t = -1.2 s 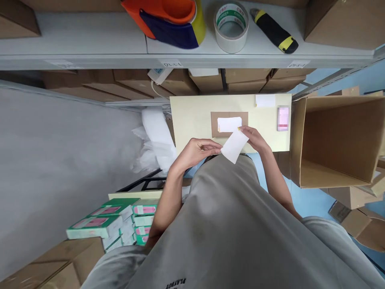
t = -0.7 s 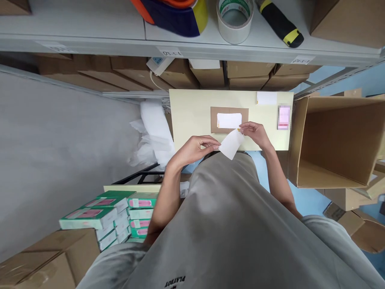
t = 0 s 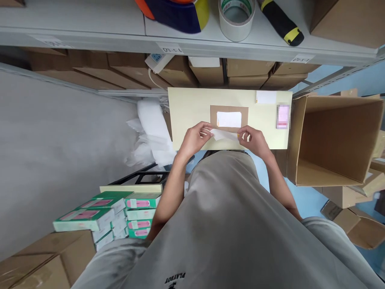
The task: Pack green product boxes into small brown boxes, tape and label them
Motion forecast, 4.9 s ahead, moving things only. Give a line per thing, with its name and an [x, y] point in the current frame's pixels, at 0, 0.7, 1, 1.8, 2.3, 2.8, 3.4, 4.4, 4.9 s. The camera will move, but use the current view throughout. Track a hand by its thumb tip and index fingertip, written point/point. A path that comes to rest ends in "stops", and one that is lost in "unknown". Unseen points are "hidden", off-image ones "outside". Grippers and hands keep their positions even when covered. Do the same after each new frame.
white adhesive label: [225, 136] [229, 127] [230, 118] [229, 119] [229, 119] [229, 119] [229, 119] stops
left hand: [214, 133]/[213, 128] [218, 123]/[214, 126] [218, 116]/[216, 118] [218, 118]/[217, 119] [218, 118]/[217, 119] [217, 118]/[217, 119] [224, 119]/[218, 118] [229, 127]/[228, 116] [232, 133]/[227, 119]
right hand: [238, 138]/[237, 136] [241, 125]/[246, 124] [240, 115]/[245, 112] [239, 118]/[242, 115] [239, 117]/[243, 115] [241, 119]/[242, 117] [234, 117]/[238, 114] [231, 125]/[233, 115] [232, 123]/[231, 113]

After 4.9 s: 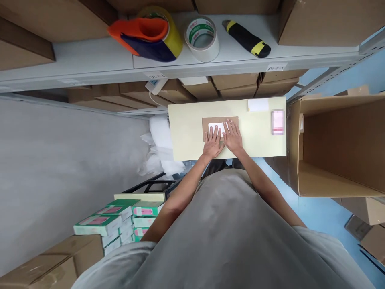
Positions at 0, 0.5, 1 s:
white adhesive label: [219, 129] [220, 129] [221, 122]
left hand: [225, 143]/[220, 129] [227, 145]/[217, 126] [215, 142]/[200, 131]
right hand: [223, 133]/[223, 122] [227, 141]/[228, 130] unknown

